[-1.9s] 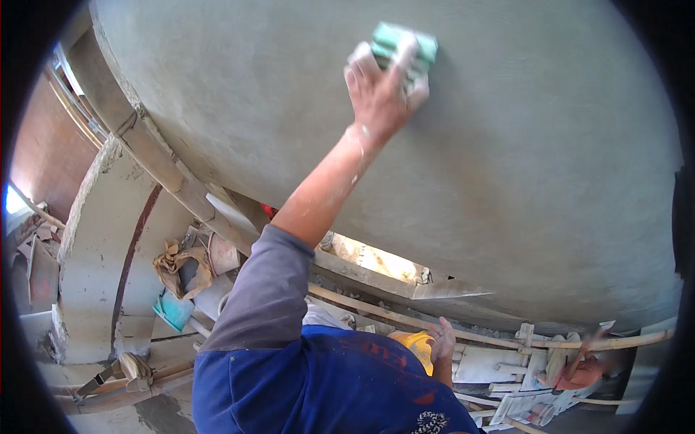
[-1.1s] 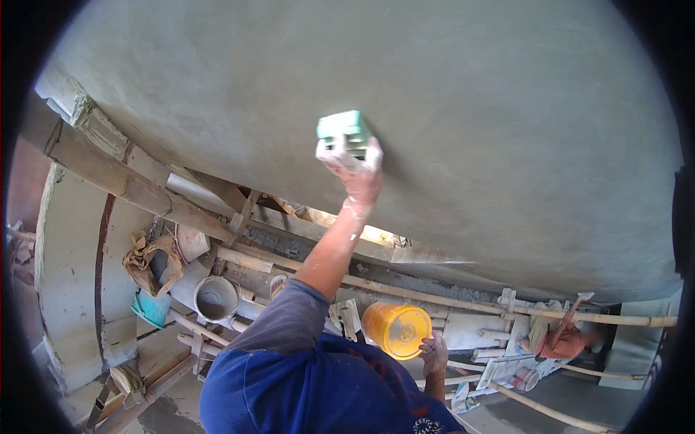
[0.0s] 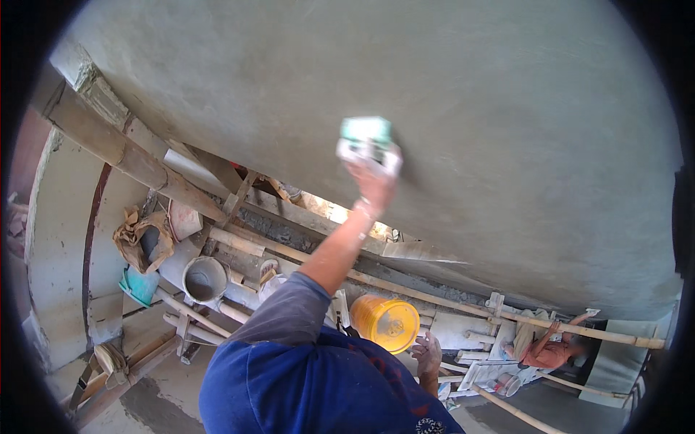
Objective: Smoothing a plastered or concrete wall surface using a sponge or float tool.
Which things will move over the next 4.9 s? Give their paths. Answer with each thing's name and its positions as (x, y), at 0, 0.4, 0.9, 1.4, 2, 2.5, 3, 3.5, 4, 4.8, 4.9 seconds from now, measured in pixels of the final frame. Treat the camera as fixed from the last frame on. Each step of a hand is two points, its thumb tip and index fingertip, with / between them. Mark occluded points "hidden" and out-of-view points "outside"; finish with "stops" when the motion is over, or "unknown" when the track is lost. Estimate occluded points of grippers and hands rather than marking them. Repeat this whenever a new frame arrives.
green sponge float: (366, 139) (334, 132) (440, 37) outside outside outside outside outside outside hidden outside
left hand: (389, 151)/(369, 135) (352, 145)/(336, 125) (412, 48)/(426, 13) outside outside outside outside outside unknown
right hand: (433, 339)/(428, 332) (432, 330)/(426, 323) (427, 300)/(422, 292) (432, 281)/(427, 274) (517, 263)/(517, 244) unknown

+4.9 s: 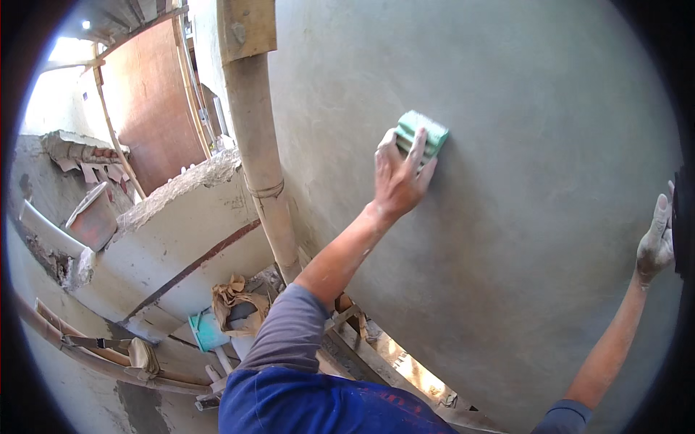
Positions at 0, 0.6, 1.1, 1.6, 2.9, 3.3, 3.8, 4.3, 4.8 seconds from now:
green sponge float: (420, 137) (320, 66) (344, 92) (325, 44) (296, 31) (309, 22) outside outside outside
left hand: (418, 130)/(404, 101) (330, 67)/(307, 55) (342, 84)/(320, 66) (349, 40)/(322, 28) (308, 27)/(291, 21) (324, 16)/(307, 6) outside outside (484, 5)/outside
right hand: (672, 208)/(675, 192) (663, 208)/(664, 191) (664, 207)/(662, 190) (662, 200)/(659, 187) unknown

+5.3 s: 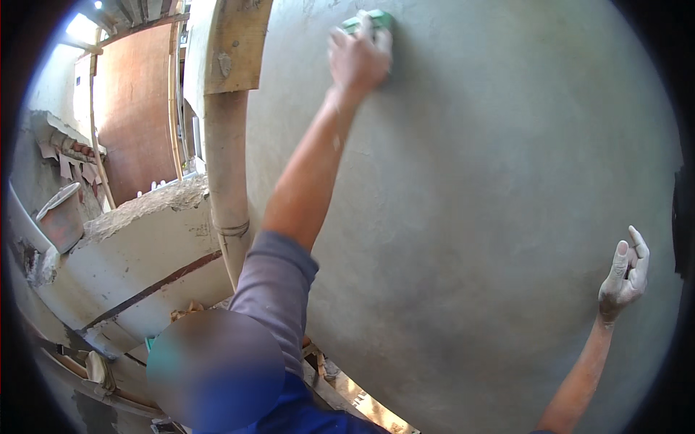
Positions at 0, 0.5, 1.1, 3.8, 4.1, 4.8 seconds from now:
green sponge float: (369, 30) (322, 50) (318, 72) (286, 171) (302, 203) (280, 188)
left hand: (386, 30)/(364, 9) (342, 40)/(321, 32) (324, 69)/(301, 60) (298, 178)/(281, 165) (312, 210)/(295, 194) (292, 184)/(275, 177)

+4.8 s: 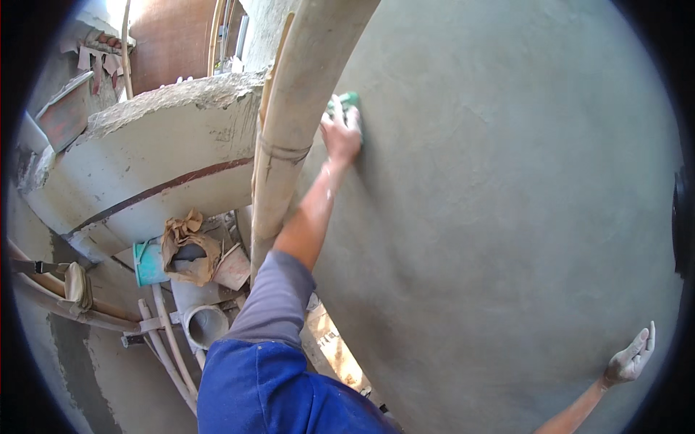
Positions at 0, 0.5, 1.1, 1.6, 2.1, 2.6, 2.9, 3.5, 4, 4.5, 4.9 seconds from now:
green sponge float: (345, 111) (351, 97) (331, 71) (355, 145) (338, 150) (351, 97) (347, 92) (358, 117) (363, 100) (360, 127) (387, 131)
left hand: (362, 111)/(342, 97) (361, 98)/(341, 84) (337, 67)/(323, 60) (364, 152)/(350, 132) (339, 144)/(322, 135) (359, 106)/(345, 84) (355, 87)/(349, 79) (368, 114)/(347, 99) (366, 93)/(351, 80) (365, 125)/(350, 106) (398, 142)/(386, 117)

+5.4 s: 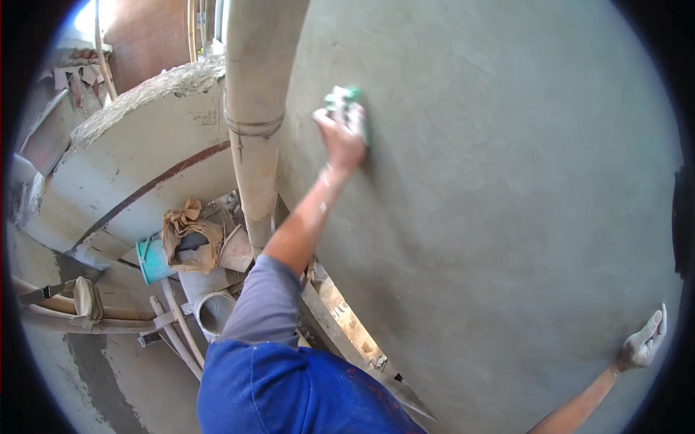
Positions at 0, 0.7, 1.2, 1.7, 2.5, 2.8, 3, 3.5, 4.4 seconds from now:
green sponge float: (346, 107) (398, 64) (418, 139) (403, 59) (478, 15) (451, 138) (466, 173) (425, 179) (408, 181)
left hand: (361, 110)/(341, 93) (415, 83)/(399, 53) (430, 163)/(419, 133) (423, 66)/(397, 45) (492, 45)/(488, 4) (456, 165)/(460, 134) (461, 195)/(478, 171) (433, 198)/(427, 165) (427, 200)/(407, 170)
right hand: (659, 316)/(664, 307) (656, 316)/(662, 306) (655, 308)/(660, 299) (653, 300)/(658, 292) (652, 298)/(657, 290) (658, 300)/(663, 293) (652, 298)/(658, 293) (655, 296)/(662, 290) (655, 290)/(660, 282)

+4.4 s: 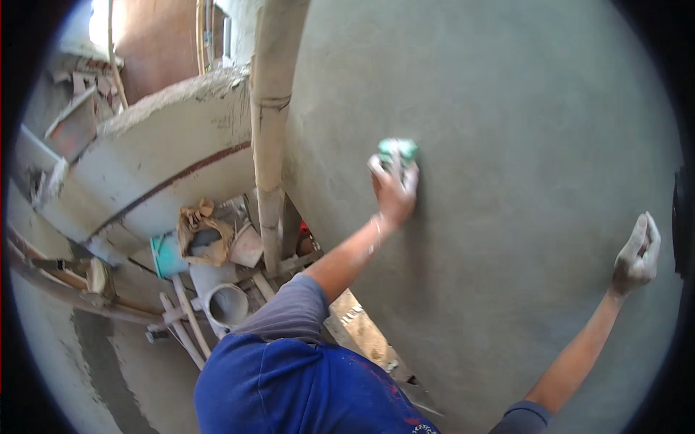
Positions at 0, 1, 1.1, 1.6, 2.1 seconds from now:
green sponge float: (397, 155) (396, 150) (413, 170) (382, 131) (391, 143)
left hand: (414, 171)/(395, 145) (415, 163)/(397, 144) (428, 189)/(414, 166) (398, 143)/(384, 123) (408, 155)/(392, 135)
right hand: (642, 218)/(646, 211) (649, 220)/(657, 218) stops

